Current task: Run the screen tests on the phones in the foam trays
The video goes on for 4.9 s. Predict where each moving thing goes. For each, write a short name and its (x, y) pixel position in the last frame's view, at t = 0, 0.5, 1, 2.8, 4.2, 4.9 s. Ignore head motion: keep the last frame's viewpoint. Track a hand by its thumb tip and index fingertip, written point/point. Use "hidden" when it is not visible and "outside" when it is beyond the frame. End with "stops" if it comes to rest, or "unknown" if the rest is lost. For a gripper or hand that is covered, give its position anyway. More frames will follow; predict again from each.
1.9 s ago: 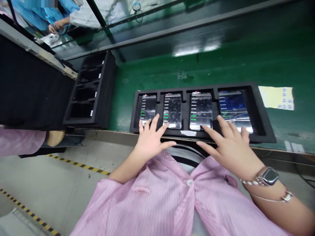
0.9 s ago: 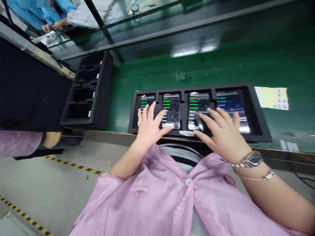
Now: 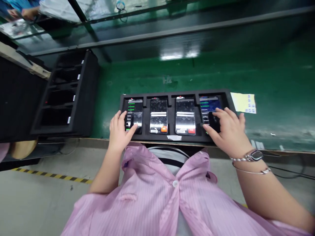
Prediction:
left hand: (135, 124)/(125, 112) (135, 122)/(127, 112) (157, 126)/(149, 111) (140, 116)/(131, 100) (162, 134)/(157, 115) (132, 136)/(124, 122)
right hand: (204, 124)/(208, 113) (201, 122)/(211, 107) (178, 130)/(182, 113) unknown

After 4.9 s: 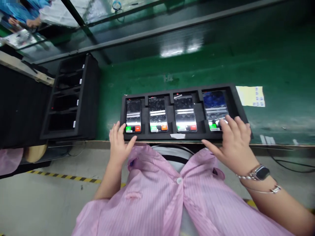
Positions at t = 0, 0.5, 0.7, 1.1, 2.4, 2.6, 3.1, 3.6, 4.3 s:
left hand: (136, 137)/(127, 123) (133, 137)/(129, 128) (134, 137)/(127, 126) (158, 129)/(153, 118) (135, 126)/(127, 117) (135, 126)/(127, 116) (135, 126)/(127, 116) (134, 125)/(122, 112) (141, 109)/(131, 89)
right hand: (202, 140)/(213, 120) (202, 138)/(211, 115) (201, 138)/(210, 116) (180, 132)/(185, 115) (186, 129)/(194, 110) (209, 128)/(222, 110) (210, 125)/(224, 106) (208, 120)/(218, 106) (217, 108)/(223, 101)

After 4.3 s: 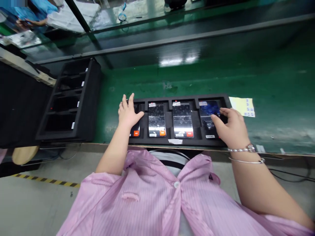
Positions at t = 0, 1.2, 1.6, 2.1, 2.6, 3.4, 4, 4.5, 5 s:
left hand: (140, 113)/(132, 94) (166, 110)/(164, 96) (164, 107)/(163, 95) (147, 124)/(143, 111) (144, 135)/(141, 126) (153, 132)/(150, 124) (144, 133)/(139, 123) (133, 132)/(126, 122) (134, 133)/(121, 120)
right hand: (212, 116)/(218, 110) (179, 121)/(187, 110) (178, 116)/(186, 108) (214, 129)/(215, 118) (209, 136)/(212, 125) (205, 137)/(211, 123) (180, 141)/(181, 126) (202, 137)/(205, 123) (207, 136)/(223, 119)

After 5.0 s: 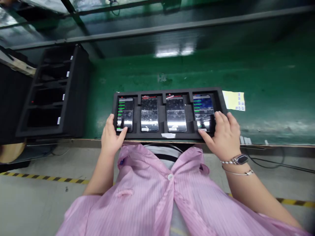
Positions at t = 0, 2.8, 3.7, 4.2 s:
left hand: (125, 128)/(112, 114) (162, 105)/(161, 89) (122, 123)/(114, 112) (128, 122)/(116, 107)

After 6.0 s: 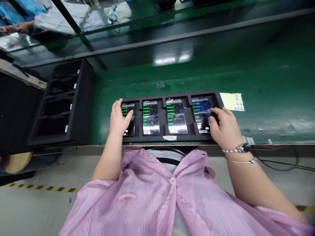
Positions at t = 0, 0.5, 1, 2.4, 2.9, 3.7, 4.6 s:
left hand: (130, 112)/(121, 100) (128, 117)/(122, 108) (128, 118)/(122, 108) (122, 116)/(117, 109) (122, 116)/(117, 109) (124, 117)/(122, 112) (120, 115)/(122, 113)
right hand: (210, 117)/(207, 109) (203, 124)/(207, 116) (206, 124)/(208, 118) (207, 125)/(208, 123) (203, 136)/(203, 129) (195, 138)/(202, 128) (194, 135)/(203, 127)

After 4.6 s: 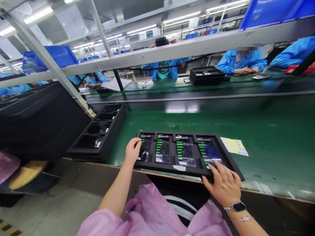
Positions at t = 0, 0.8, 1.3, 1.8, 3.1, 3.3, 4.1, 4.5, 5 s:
left hand: (139, 141)/(141, 141) (141, 141)/(143, 141) (141, 142)/(142, 142) (140, 141)/(143, 141) (140, 154)/(138, 143) (140, 156)/(138, 148) (148, 159)/(147, 150) (158, 162)/(158, 155) (141, 158)/(138, 148)

